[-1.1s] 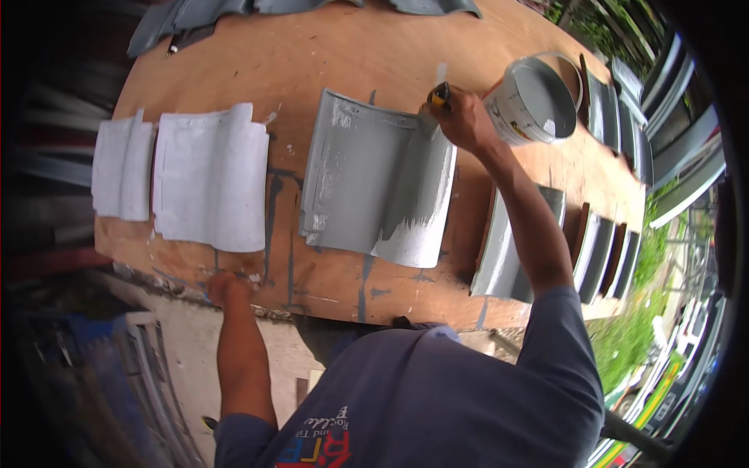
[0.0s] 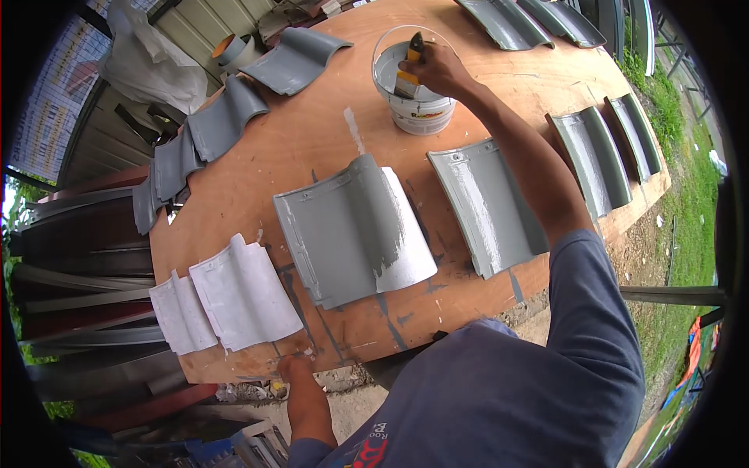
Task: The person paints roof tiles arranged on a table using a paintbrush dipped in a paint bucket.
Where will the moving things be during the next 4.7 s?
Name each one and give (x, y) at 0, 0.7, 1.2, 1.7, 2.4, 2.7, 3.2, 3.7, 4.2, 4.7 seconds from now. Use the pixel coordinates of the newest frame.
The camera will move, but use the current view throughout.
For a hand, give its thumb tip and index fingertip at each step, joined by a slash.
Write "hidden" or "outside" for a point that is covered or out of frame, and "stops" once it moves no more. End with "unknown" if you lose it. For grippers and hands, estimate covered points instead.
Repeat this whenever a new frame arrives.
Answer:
yellow and black paintbrush: (411, 64) (467, 162) (446, 229) (416, 149) (426, 185) (454, 240) (459, 245) (465, 267) (455, 231) (431, 218)
left hand: (308, 358)/(299, 364) (292, 356)/(298, 360) (299, 368)/(295, 369) (300, 373)/(297, 368) (298, 372)/(296, 367) (293, 371)/(292, 370) (303, 366)/(301, 363) (303, 363)/(300, 360) stops
right hand: (402, 62)/(415, 61) (469, 151)/(467, 153) (446, 214)/(455, 224) (418, 144)/(423, 153) (425, 187)/(426, 181) (461, 240)/(457, 240) (462, 246)/(459, 243) (465, 258)/(468, 261) (459, 238)/(459, 231) (439, 227)/(433, 217)

